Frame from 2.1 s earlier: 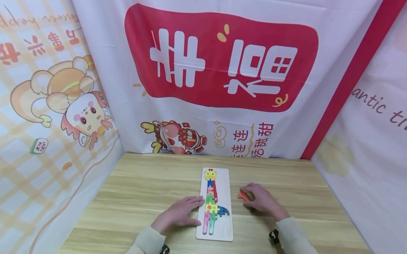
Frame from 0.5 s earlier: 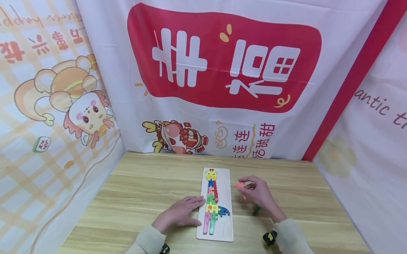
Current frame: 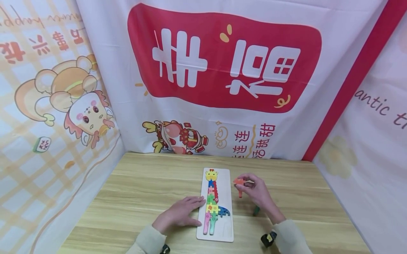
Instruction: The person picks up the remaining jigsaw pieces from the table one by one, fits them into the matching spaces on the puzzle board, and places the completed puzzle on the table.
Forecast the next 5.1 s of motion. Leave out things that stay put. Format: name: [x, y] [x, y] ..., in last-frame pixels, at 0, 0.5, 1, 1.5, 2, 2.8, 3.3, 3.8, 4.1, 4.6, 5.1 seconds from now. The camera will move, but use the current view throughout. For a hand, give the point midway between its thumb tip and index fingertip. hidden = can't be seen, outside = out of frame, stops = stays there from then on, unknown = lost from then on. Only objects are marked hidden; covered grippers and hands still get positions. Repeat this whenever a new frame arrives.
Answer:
orange giraffe leg puzzle piece: [240, 186] [238, 188] [239, 187] [234, 183] [233, 183] [231, 188] [227, 203] [216, 222] [217, 221] [217, 217] [225, 205]
right hand: [234, 181] [232, 181] [232, 182] [228, 183] [228, 183] [227, 188] [221, 204] [220, 211] [212, 219] [210, 218] [220, 202]

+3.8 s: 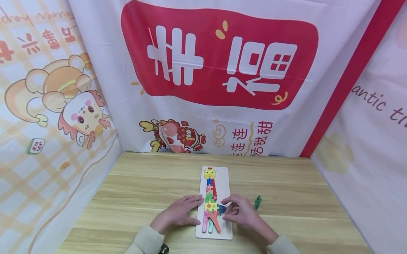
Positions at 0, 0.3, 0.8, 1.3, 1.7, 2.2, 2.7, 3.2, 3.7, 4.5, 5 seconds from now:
orange giraffe leg puzzle piece: [215, 220] [215, 219] [216, 216] [224, 204] [227, 200] [225, 207] [222, 218] [221, 219] stops
right hand: [219, 210] [210, 218] [209, 217] [219, 201] [224, 196] [222, 202] [219, 213] [218, 214] [217, 215] stops

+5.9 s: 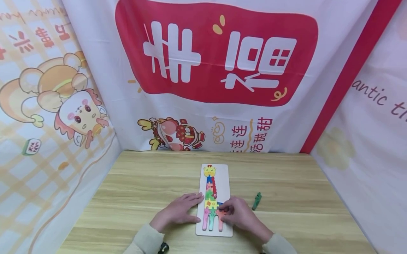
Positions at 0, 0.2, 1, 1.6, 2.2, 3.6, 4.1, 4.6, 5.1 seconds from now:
dark green giraffe leg puzzle piece: [257, 201] [257, 201] [257, 201] [257, 201] [257, 200] [244, 195] [239, 199] [230, 212] [227, 219]
right hand: [216, 214] [217, 214] [224, 207] [251, 192] [250, 200] [239, 195] [234, 199] [224, 211] [221, 218]

